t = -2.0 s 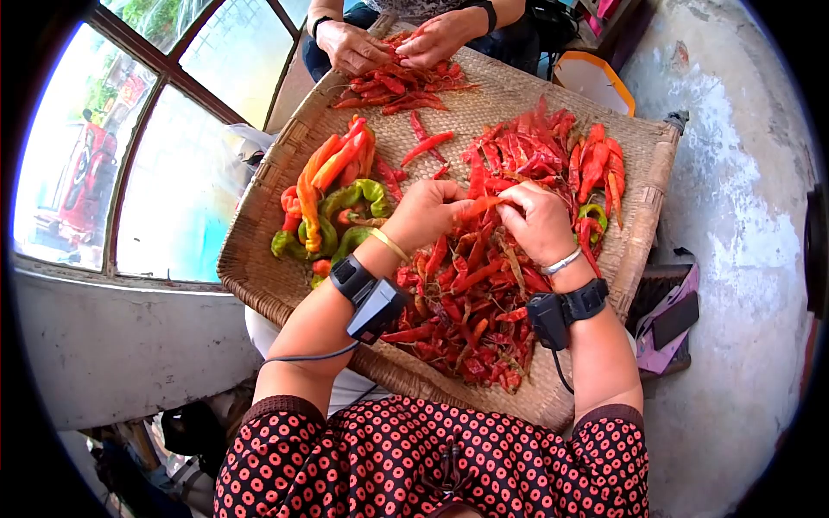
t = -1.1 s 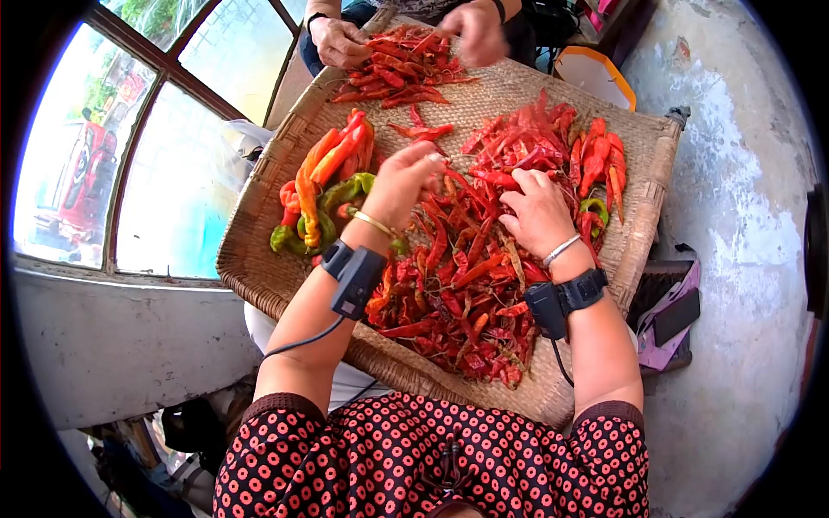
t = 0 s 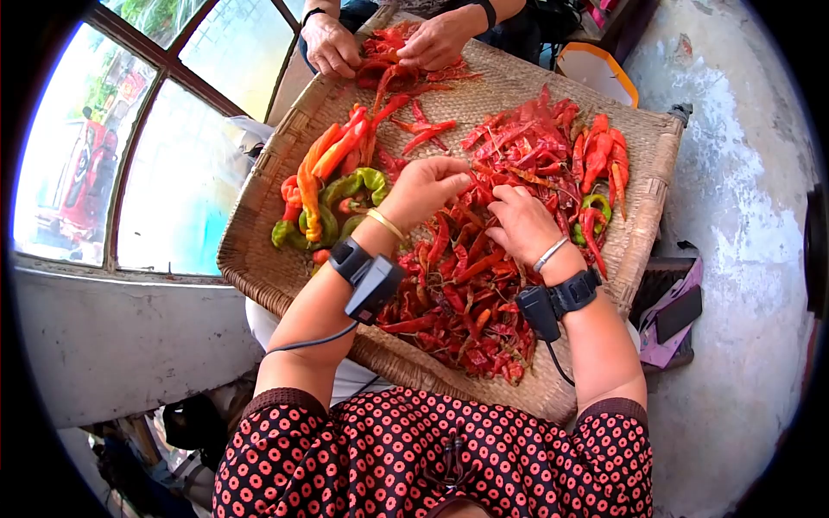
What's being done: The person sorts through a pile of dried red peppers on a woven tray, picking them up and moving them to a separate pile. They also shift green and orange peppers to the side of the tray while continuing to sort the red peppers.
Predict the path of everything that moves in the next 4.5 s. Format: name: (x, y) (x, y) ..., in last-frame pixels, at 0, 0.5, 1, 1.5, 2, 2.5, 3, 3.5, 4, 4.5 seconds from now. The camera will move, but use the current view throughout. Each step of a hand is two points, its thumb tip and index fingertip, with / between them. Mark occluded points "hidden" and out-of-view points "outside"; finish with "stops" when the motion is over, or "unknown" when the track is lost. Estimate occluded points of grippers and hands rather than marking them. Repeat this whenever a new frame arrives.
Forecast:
dried red pepper: hidden hidden (479, 191) (418, 110) (420, 108) hidden hidden hidden hidden hidden
dried red pepper: hidden hidden hidden hidden hidden hidden hidden (486, 220) (446, 152) (427, 154)
left hand: (463, 172)/(465, 165) (470, 191)/(468, 182) (476, 179)/(481, 165) (414, 130)/(408, 113) (457, 244)/(458, 220) (492, 202)/(493, 191) (403, 126)/(388, 115) (485, 229)/(488, 215) (435, 175)/(439, 173) (457, 230)/(446, 225)
right hand: (493, 231)/(493, 208) (487, 229)/(486, 207) (490, 215)/(485, 208) (487, 257)/(483, 240) (497, 239)/(496, 240) (489, 222)/(498, 214) (515, 227)/(509, 211) (507, 215)/(511, 210) (495, 220)/(494, 210) (483, 247)/(476, 243)

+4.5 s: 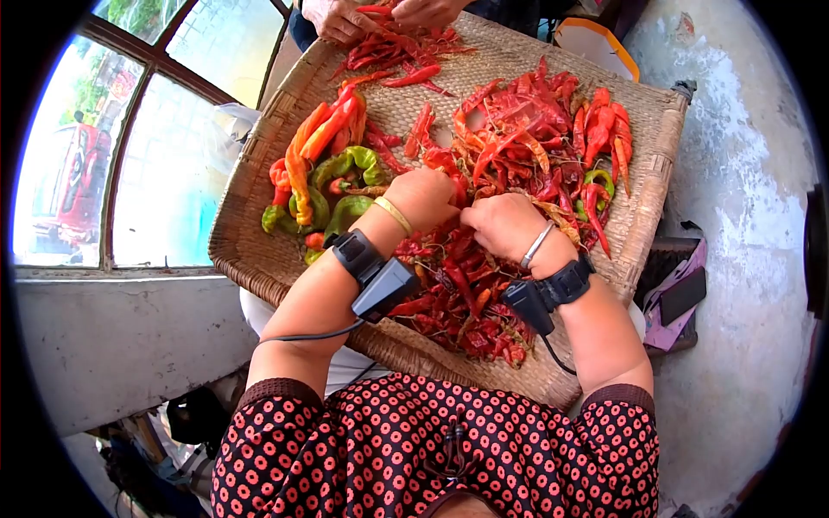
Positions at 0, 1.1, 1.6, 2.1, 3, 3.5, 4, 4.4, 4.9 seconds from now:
curved dried red pepper: hidden hidden hidden hidden hidden hidden (485, 169) (395, 71) (401, 86)
left hand: (453, 208)/(442, 203) (431, 150)/(435, 141) (491, 197)/(495, 181) (450, 147)/(443, 117) (480, 172)/(483, 167) (455, 141)/(450, 116) (484, 177)/(493, 155) (403, 97)/(405, 93) (484, 212)/(484, 201)
right hand: (481, 225)/(473, 221) (487, 200)/(487, 196) (491, 176)/(492, 181) (511, 161)/(517, 133) (491, 178)/(498, 171) (506, 167)/(503, 141) (498, 163)/(498, 160) (513, 197)/(512, 185) (503, 198)/(507, 188)

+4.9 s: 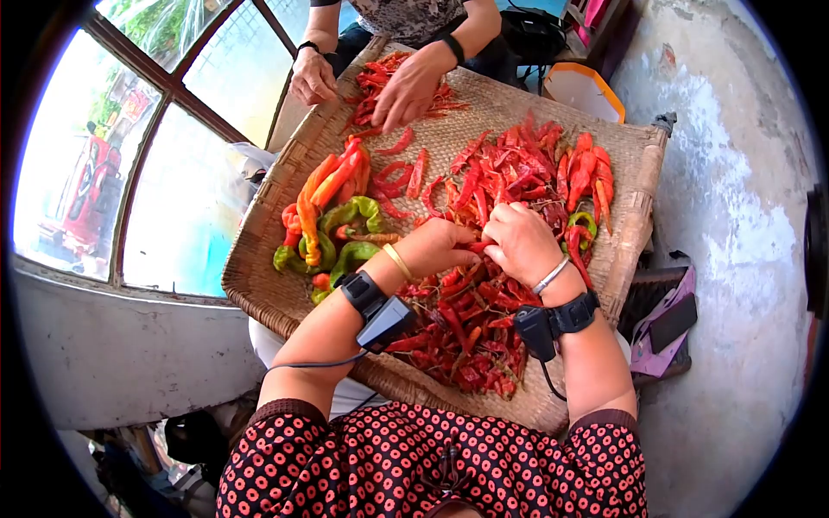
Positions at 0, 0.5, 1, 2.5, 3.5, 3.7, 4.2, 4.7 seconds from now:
left hand: (473, 257)/(474, 247) (434, 186)/(422, 156) (449, 223)/(452, 219) (448, 218)/(448, 212) (398, 163)/(388, 168) (393, 152)/(390, 152) (437, 211)/(418, 205) (430, 205)/(423, 213)
right hand: (490, 243)/(493, 235) (507, 217)/(512, 192) (489, 238)/(482, 220) (498, 225)/(482, 210) (498, 217)/(486, 206) stops

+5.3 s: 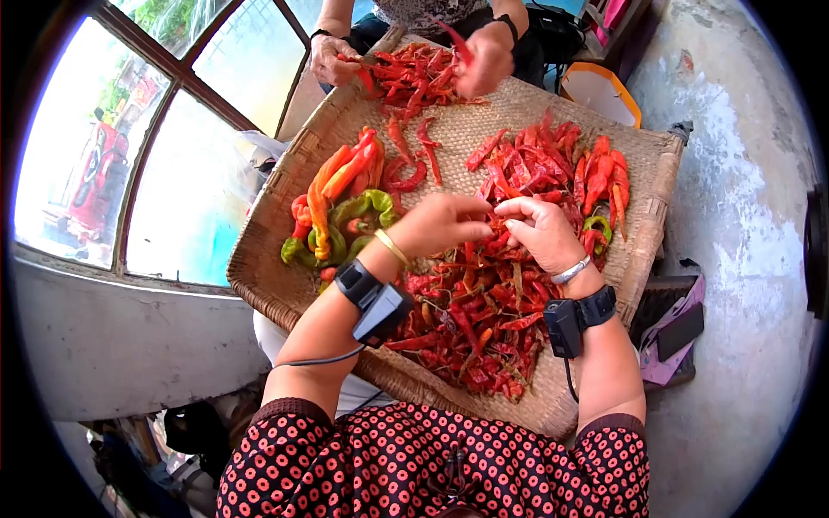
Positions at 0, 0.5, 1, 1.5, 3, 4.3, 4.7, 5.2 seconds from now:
left hand: (487, 228)/(488, 210) (423, 180)/(415, 166) (422, 157)/(414, 135) (458, 233)/(469, 233) (489, 233)/(488, 224) (426, 157)/(418, 152) (452, 233)/(447, 223) (447, 236)/(444, 232)
right hand: (509, 220)/(497, 211) (510, 208)/(507, 197) (505, 247)/(501, 233) (508, 221)/(511, 218) (498, 216)/(491, 214) (501, 246)/(495, 226) (511, 229)/(512, 220) (511, 207)/(508, 203)

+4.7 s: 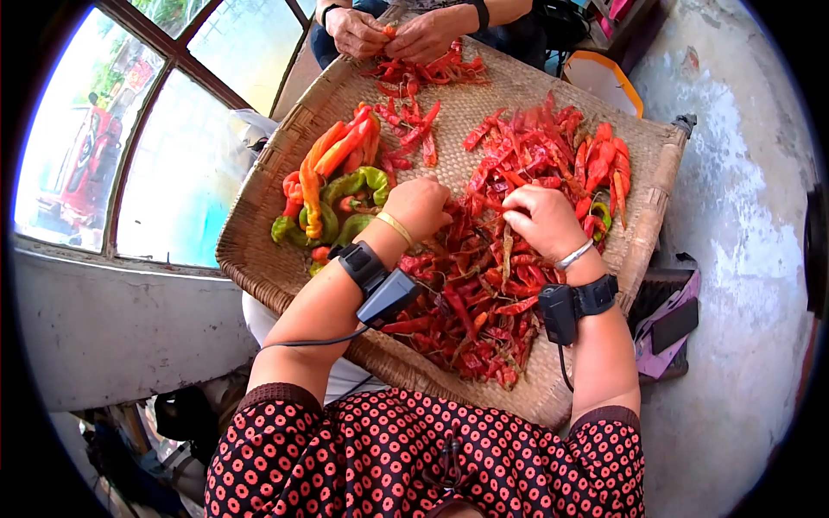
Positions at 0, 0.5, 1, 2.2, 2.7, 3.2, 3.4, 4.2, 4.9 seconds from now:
long dried red pepper: hidden (471, 201) (455, 130) (455, 130) (455, 130) (455, 130) (455, 130) (455, 130) hidden
left hand: (448, 213)/(443, 203) (444, 216)/(441, 211) (489, 191)/(492, 191) (451, 186)/(446, 187) (491, 220)/(486, 214) (412, 129)/(413, 130) (469, 203)/(461, 192) (467, 224)/(464, 209) (387, 100)/(383, 92)
right hand: (510, 211)/(511, 202) (511, 188)/(508, 184) (489, 203)/(486, 197) (501, 235)/(505, 231) (497, 216)/(499, 214) (494, 241)/(512, 236) (495, 246)/(507, 237) (502, 220)/(507, 219) (500, 223)/(505, 221)

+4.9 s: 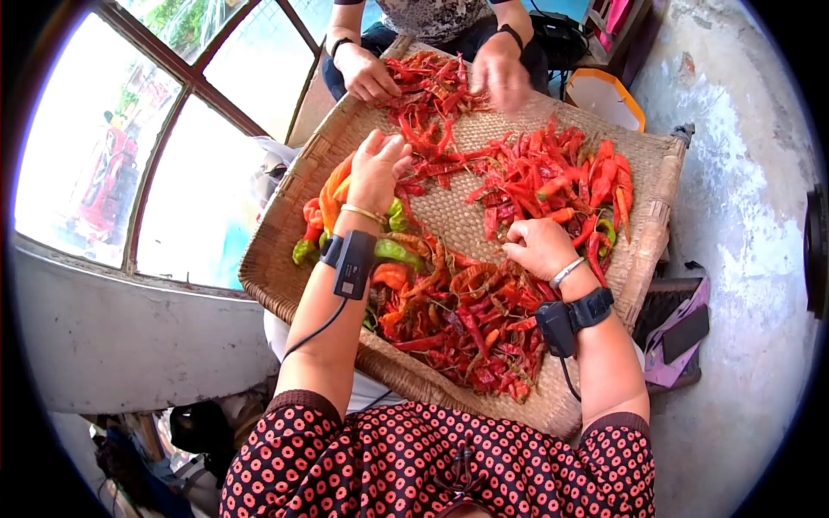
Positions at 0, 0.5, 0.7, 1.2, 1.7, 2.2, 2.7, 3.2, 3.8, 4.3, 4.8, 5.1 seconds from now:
tapered orange-red pepper: hidden hidden hidden hidden hidden hidden hidden hidden (512, 212) (451, 166) (446, 132) (446, 132)
left hand: (399, 131)/(394, 123) (500, 227)/(505, 213) (508, 247)/(507, 248) (473, 193)/(478, 188) (513, 205)/(516, 193) (504, 212)/(499, 198) (443, 167)/(434, 162) (496, 234)/(493, 229) (522, 229)/(523, 231) (467, 178)/(468, 185) (500, 216)/(498, 202) (491, 229)/(490, 215)
right hand: (508, 244)/(513, 242) (500, 231)/(502, 224) (502, 225)/(502, 219) (541, 228)/(549, 204) (524, 255)/(528, 246) (528, 241)/(532, 237) (550, 223)/(550, 209) (546, 247)/(551, 236) (518, 241)/(522, 235) (532, 230)/(536, 205) (519, 259)/(521, 244) (535, 250)/(534, 232)

